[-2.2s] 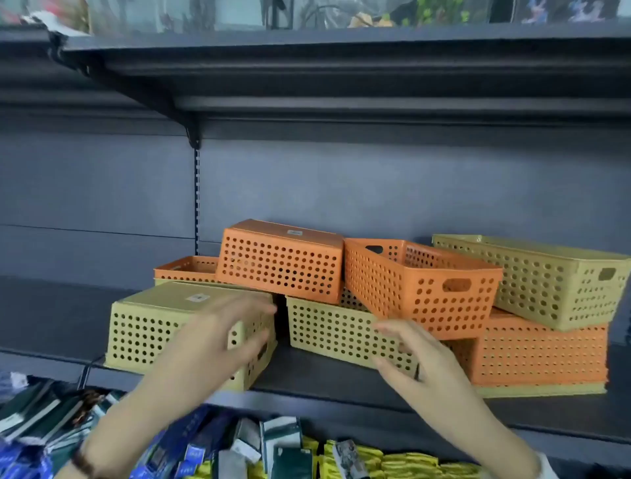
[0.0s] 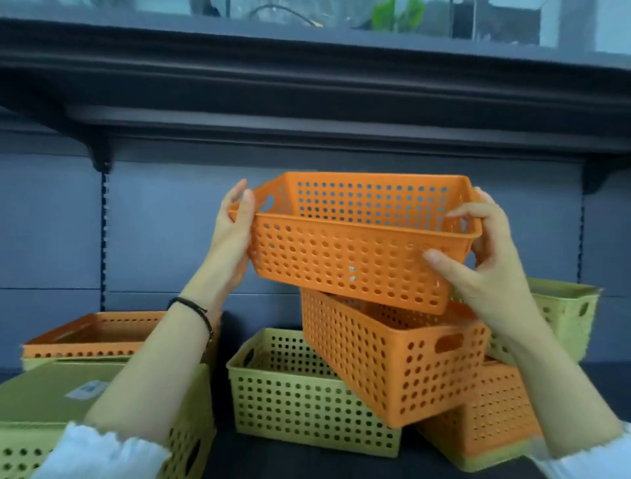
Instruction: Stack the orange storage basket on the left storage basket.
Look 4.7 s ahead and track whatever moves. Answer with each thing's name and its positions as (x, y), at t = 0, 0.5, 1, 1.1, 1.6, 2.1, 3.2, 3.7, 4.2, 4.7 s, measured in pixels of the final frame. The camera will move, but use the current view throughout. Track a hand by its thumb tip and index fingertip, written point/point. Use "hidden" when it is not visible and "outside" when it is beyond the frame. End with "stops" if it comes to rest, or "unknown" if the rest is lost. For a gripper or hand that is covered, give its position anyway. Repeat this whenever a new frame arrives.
orange perforated basket: (355, 240) (396, 264) (387, 284) (386, 292) (376, 299) (365, 306) (123, 262) (99, 274) (98, 312) (46, 316)
orange perforated basket: (389, 356) (389, 356) (397, 362) (406, 356) (396, 364) (401, 383) (85, 308) (69, 314) (78, 335) (21, 340)
left hand: (246, 184)/(248, 182) (306, 221)/(310, 235) (303, 240)/(332, 268) (295, 244)/(307, 271) (284, 267)/(281, 275) (253, 274)/(242, 284) (49, 255)/(39, 257) (34, 270)/(40, 258) (41, 305)/(50, 296) outside
right hand: (424, 250)/(444, 211) (418, 247)/(445, 231) (415, 270)/(421, 242) (440, 293)/(439, 255) (416, 340)/(457, 274) (408, 342)/(441, 295) (176, 284)/(211, 255) (171, 275)/(197, 260) (185, 305)/(201, 295) (166, 366)/(176, 336)

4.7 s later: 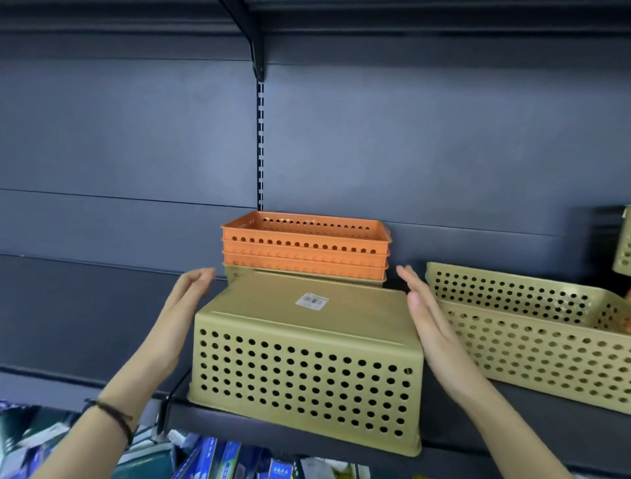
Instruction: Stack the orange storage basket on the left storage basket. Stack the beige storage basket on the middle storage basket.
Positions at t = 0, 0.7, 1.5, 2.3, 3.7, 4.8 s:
beige perforated basket: (309, 356) (355, 262) (515, 194) (618, 266) outside outside
beige perforated basket: (623, 242) (623, 242) (623, 242) (623, 242) outside (582, 252)
left hand: (211, 270)/(223, 271) (200, 249)/(260, 219) (367, 138)/(385, 134) (518, 219)/(455, 203) (588, 297)/(569, 274) (529, 260)/(490, 217)
right hand: (414, 289)/(397, 260) (508, 213)/(452, 233) outside/(611, 184) outside outside outside

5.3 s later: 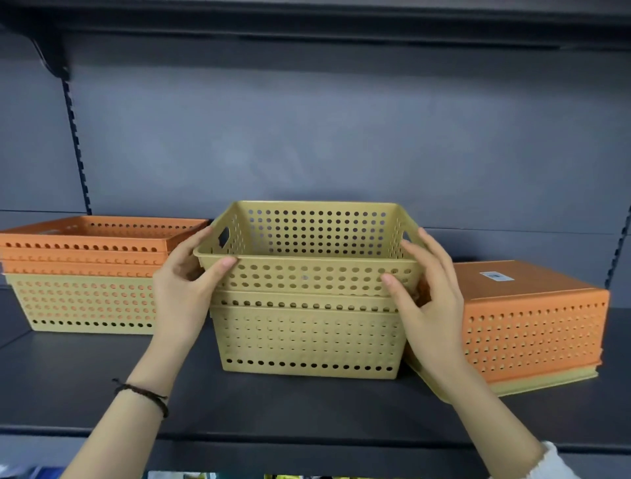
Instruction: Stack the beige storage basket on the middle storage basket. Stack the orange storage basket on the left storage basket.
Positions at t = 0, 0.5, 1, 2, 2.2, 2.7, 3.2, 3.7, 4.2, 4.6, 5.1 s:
orange perforated basket: (523, 321) (523, 321) (502, 320) (527, 331) (564, 317) (597, 222) (553, 206) (327, 166) (100, 158) (66, 165) (66, 191)
beige perforated basket: (311, 249) (307, 266) (295, 264) stops
beige perforated basket: (537, 381) (537, 381) (537, 381) (481, 388) (468, 335) (468, 335) (468, 335) (468, 335) (468, 335) hidden hidden
left hand: (231, 257)/(215, 227) (236, 275)/(224, 250) (356, 302)/(345, 270) (469, 335)/(422, 296) (491, 323)/(452, 282) (524, 206)/(489, 185) (461, 147)/(453, 129) (168, 117)/(173, 68) outside outside outside
right hand: (385, 276)/(400, 240) (384, 290)/(389, 256) (451, 316)/(459, 287) (584, 334)/outside (624, 320)/outside outside outside/(606, 163) (459, 151)/(418, 154) (229, 130)/(259, 118) (176, 127)/(198, 124) (135, 155)/(167, 159)

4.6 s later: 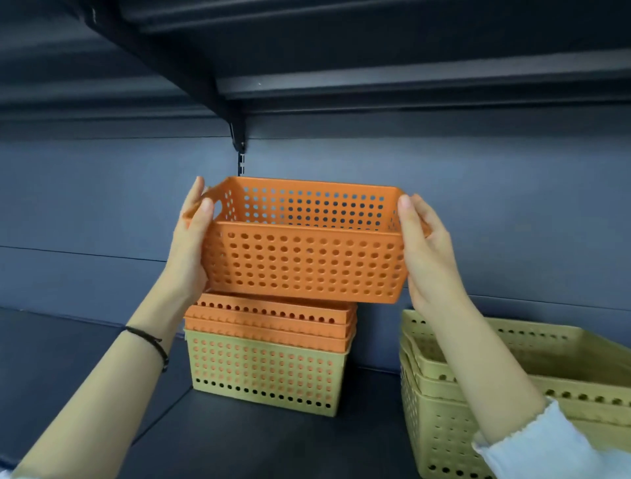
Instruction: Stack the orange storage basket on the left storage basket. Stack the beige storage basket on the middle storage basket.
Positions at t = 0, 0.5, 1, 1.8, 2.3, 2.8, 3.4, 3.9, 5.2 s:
orange perforated basket: (271, 309) (271, 309) (271, 309) (281, 303) (254, 234) (96, 243) (115, 320) (155, 316) (179, 307)
orange perforated basket: (268, 325) (268, 325) (268, 325) (271, 316) (237, 248) (62, 261) (81, 337) (120, 332) (163, 335)
orange perforated basket: (266, 339) (266, 339) (266, 339) (274, 335) (246, 288) (92, 306) (106, 384) (149, 372) (175, 360)
orange perforated basket: (306, 242) (309, 267) (321, 290) (321, 280) (296, 209) (147, 213) (154, 294) (182, 291) (185, 283)
beige perforated basket: (266, 373) (266, 373) (266, 373) (266, 373) (266, 373) (266, 373) (266, 373) (269, 361) (448, 295)
left hand: (215, 189)/(200, 175) (193, 226)/(200, 215) (196, 284)/(199, 262) (213, 310)/(212, 284) (157, 247)/(160, 220) outside outside (28, 339)/(10, 309) (203, 327)/(167, 279)
right hand: (398, 203)/(402, 196) (333, 226)/(346, 226) (324, 284)/(350, 278) (308, 337)/(335, 309) (274, 260)/(318, 233) (112, 274)/(166, 239) (122, 346)/(146, 313) (208, 367)/(229, 346) (357, 300)/(372, 271)

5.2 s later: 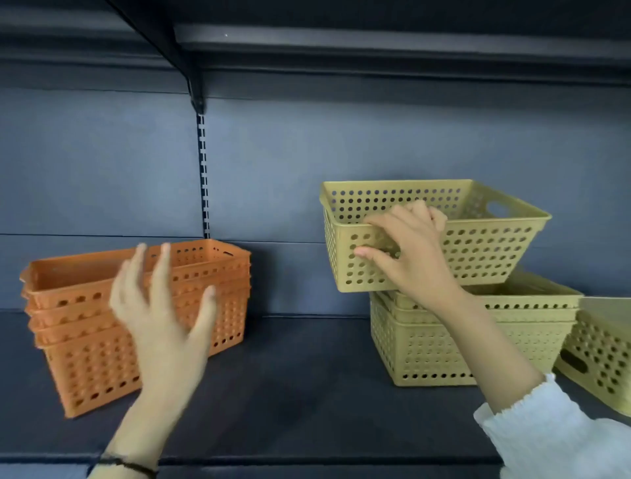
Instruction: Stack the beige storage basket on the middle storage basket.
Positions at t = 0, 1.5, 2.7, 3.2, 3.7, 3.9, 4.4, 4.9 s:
beige perforated basket: (434, 235) (483, 275) (462, 278) stops
beige perforated basket: (599, 351) (599, 351) (598, 353) (570, 308) (558, 310) (548, 259) (430, 213) (395, 233)
left hand: (211, 287)/(164, 245) (413, 293)/(407, 276) outside/(572, 332) outside/(612, 287) outside (602, 238)/outside (564, 168)/(464, 124) (371, 179)/(368, 174)
right hand: (352, 249)/(362, 224) (547, 278)/(554, 253) outside outside outside outside outside/(628, 156) (551, 178)/(513, 182)

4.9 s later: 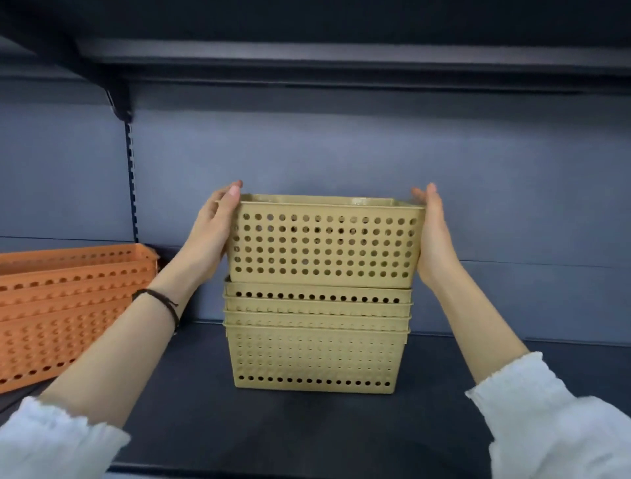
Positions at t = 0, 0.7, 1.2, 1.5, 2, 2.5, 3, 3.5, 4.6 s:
beige perforated basket: (317, 322) (303, 321) (306, 331) (314, 369) (323, 375) (131, 357) hidden hidden outside
beige perforated basket: (315, 360) (299, 356) (304, 372) (310, 419) (322, 426) (154, 450) hidden hidden outside
beige perforated basket: (317, 308) (304, 308) (307, 316) (315, 350) (323, 356) (123, 318) hidden hidden outside
beige perforated basket: (317, 294) (309, 295) (310, 300) (317, 327) (322, 333) (146, 268) hidden hidden outside
beige perforated basket: (325, 242) (308, 267) (310, 271) (316, 292) (322, 297) (140, 218) hidden hidden outside
left hand: (236, 186)/(246, 181) (244, 258)/(249, 258) (239, 254)/(245, 258) (218, 264)/(232, 263) (218, 380)/(201, 344) outside/(38, 321) unknown
right hand: (427, 187)/(402, 191) (405, 260)/(391, 251) (402, 256)/(379, 268) (437, 267)/(402, 267) (431, 364)/(420, 345) (363, 324)/(341, 289) outside outside outside

